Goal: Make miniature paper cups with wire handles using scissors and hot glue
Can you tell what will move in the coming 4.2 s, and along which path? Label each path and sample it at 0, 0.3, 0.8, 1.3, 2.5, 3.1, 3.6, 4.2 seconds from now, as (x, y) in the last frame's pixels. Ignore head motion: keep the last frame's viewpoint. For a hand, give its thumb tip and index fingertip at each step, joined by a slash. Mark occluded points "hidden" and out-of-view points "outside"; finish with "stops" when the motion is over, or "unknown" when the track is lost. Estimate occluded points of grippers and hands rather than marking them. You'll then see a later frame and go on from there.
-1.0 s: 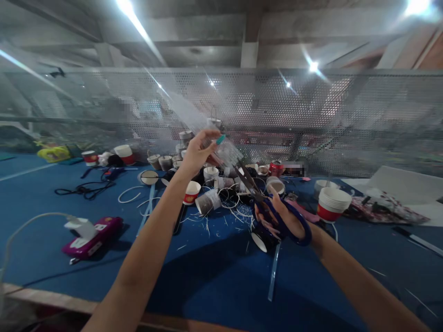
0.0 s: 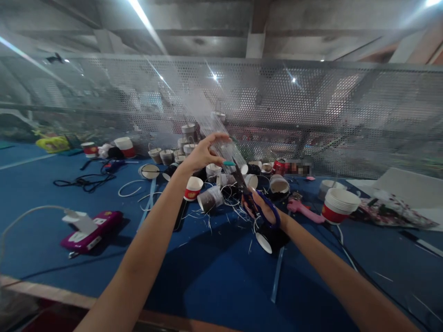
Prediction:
clear ribbed plastic strip: (217, 132) (219, 134) (221, 134) (221, 135) (227, 138) (229, 139) (227, 138) (235, 149)
left hand: (229, 161)/(229, 137) (230, 166)/(234, 141) (231, 168)/(236, 141) (231, 169)/(237, 140) (234, 173)/(241, 143) (238, 175)/(246, 145) (236, 161)/(238, 144) (241, 171)/(245, 149)

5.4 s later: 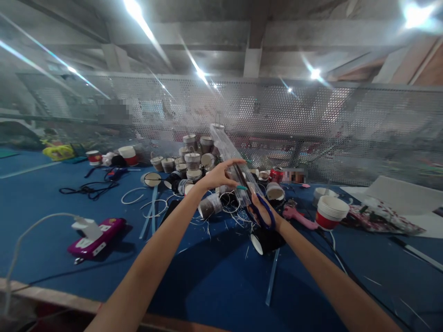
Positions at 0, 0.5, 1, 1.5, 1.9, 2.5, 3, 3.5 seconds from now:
left hand: (241, 186)/(247, 161) (241, 185)/(246, 156) (235, 174)/(235, 153) (239, 180)/(243, 157) (240, 180)/(243, 158) (239, 181)/(242, 157) (231, 180)/(237, 157) (237, 186)/(245, 160)

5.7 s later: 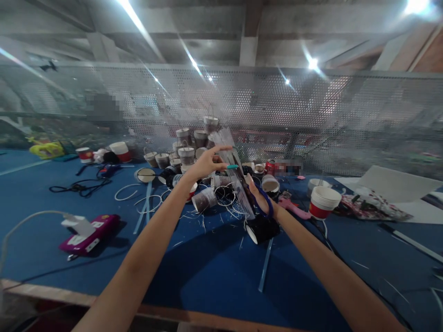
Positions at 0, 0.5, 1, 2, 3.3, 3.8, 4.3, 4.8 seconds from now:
clear ribbed plastic strip: (234, 174) (238, 179) (238, 179) (240, 189) (243, 195) stops
left hand: (229, 167)/(231, 147) (230, 174)/(233, 147) (230, 174)/(234, 145) (233, 178)/(238, 146) (236, 176)/(240, 148) (236, 177)/(240, 146) stops

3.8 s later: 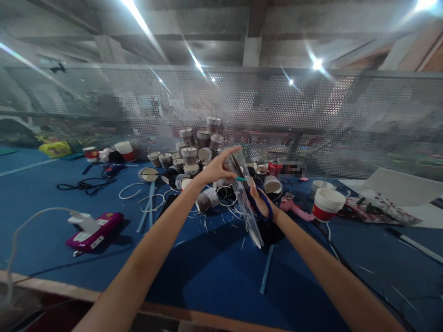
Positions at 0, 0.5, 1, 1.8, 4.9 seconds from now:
clear ribbed plastic strip: (246, 196) (246, 197) (246, 199) (255, 207) (259, 212)
right hand: (251, 185)/(248, 201) (252, 186)/(246, 203) (250, 187)/(248, 203) (248, 186)/(247, 202) (246, 185)/(239, 184)

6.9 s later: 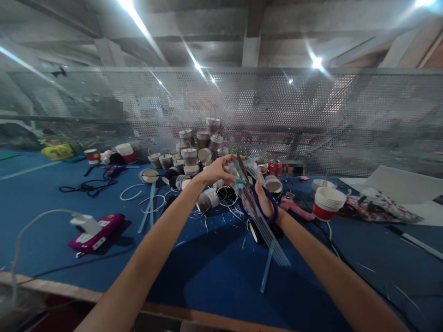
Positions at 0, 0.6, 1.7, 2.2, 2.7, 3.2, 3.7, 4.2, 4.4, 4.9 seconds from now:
clear ribbed plastic strip: (260, 218) (260, 226) (223, 157) (220, 145) (249, 144) (233, 267) (241, 277) stops
blue-handled scissors: (255, 191) (258, 187) (270, 201) (273, 203) (277, 207) (282, 210) stops
black paper cup with wire handle: (265, 230) (265, 230) (265, 230) (259, 222) (252, 208) (251, 216) (256, 218) (255, 218) (255, 218) (254, 210)
left hand: (239, 181)/(245, 156) (236, 180)/(242, 156) (193, 147)/(189, 135) (196, 146)/(191, 143) (213, 145)/(211, 139) (214, 215)/(218, 208) (254, 199)/(263, 188) (257, 195)/(263, 188) (257, 195)/(262, 184) (257, 220)/(252, 199)
right hand: (258, 178)/(245, 199) (260, 175)/(250, 195) (263, 192)/(268, 193) (252, 221)/(266, 214) (247, 217)/(259, 195) (246, 222)/(254, 200) (244, 222)/(250, 201) (243, 224)/(248, 201) (243, 224)/(249, 200) (248, 219)/(261, 195)

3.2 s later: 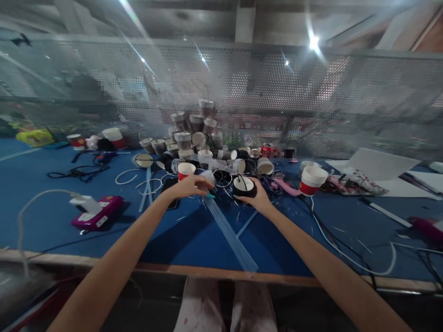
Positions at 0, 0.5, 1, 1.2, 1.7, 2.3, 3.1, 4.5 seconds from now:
clear ribbed plastic strip: (228, 231) (235, 237) stops
black paper cup with wire handle: (244, 189) (247, 189) (247, 190) (246, 190) (246, 184) (242, 181) (238, 181) (229, 184)
pink hot glue gun: (285, 186) (285, 186) (285, 186) (285, 186) (285, 186) (285, 186) (285, 186) (300, 167)
left hand: (210, 191)/(214, 186) (246, 175)/(254, 166) (249, 172)/(255, 167) (249, 172)/(253, 163) (248, 194)/(245, 178) (239, 191)/(238, 172) (241, 190)/(225, 169) (234, 194)/(229, 184)
right hand: (239, 197)/(246, 179) (237, 198)/(243, 180) (237, 199)/(241, 180) (236, 200)/(242, 179) (241, 195)/(252, 174) (258, 177)/(252, 172) (270, 175)/(267, 176) (290, 168)/(286, 172)

